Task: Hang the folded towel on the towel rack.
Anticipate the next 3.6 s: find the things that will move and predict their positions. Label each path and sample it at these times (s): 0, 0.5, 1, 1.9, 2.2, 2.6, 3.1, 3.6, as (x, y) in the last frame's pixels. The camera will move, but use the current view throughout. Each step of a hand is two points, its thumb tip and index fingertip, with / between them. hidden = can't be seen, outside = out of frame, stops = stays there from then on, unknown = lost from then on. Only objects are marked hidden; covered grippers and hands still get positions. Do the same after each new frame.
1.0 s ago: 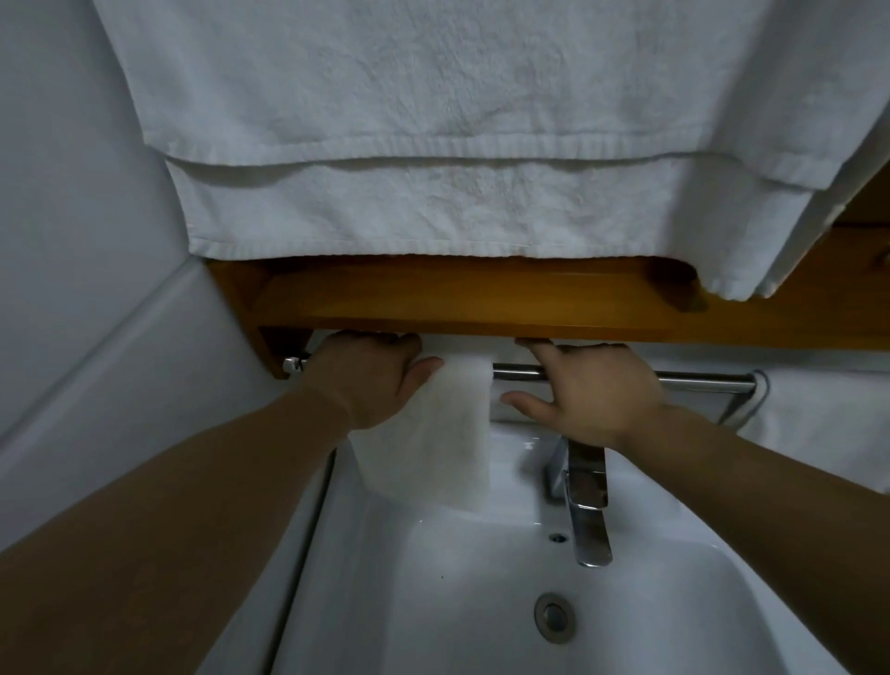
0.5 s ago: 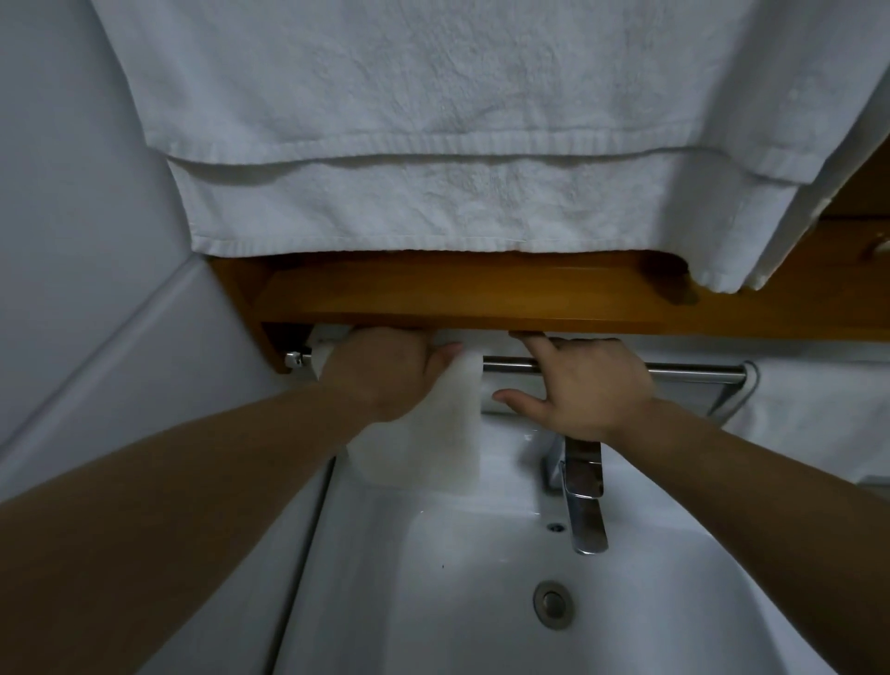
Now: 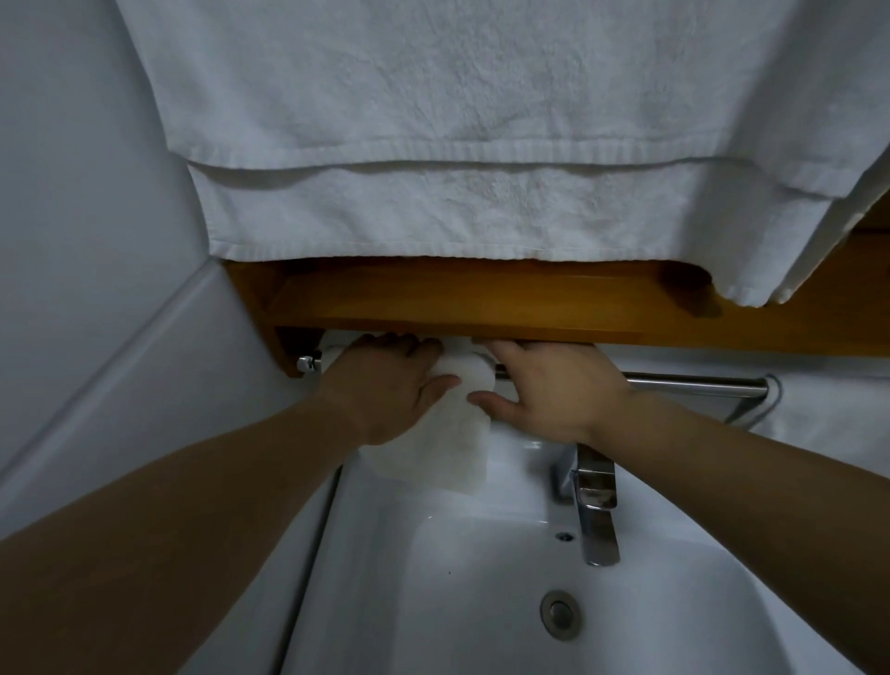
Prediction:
left hand: (454, 376)/(429, 360) (449, 341)/(444, 326) (455, 366)/(423, 368) (434, 330)/(431, 326) (443, 391)/(427, 360) (431, 379)/(407, 356) (441, 377)/(421, 350) (448, 379)/(426, 355)
right hand: (473, 394)/(476, 332) (471, 388)/(487, 359) (472, 384)/(479, 353) (471, 377)/(458, 342) (475, 363)/(461, 345) (470, 373)/(458, 340) stops

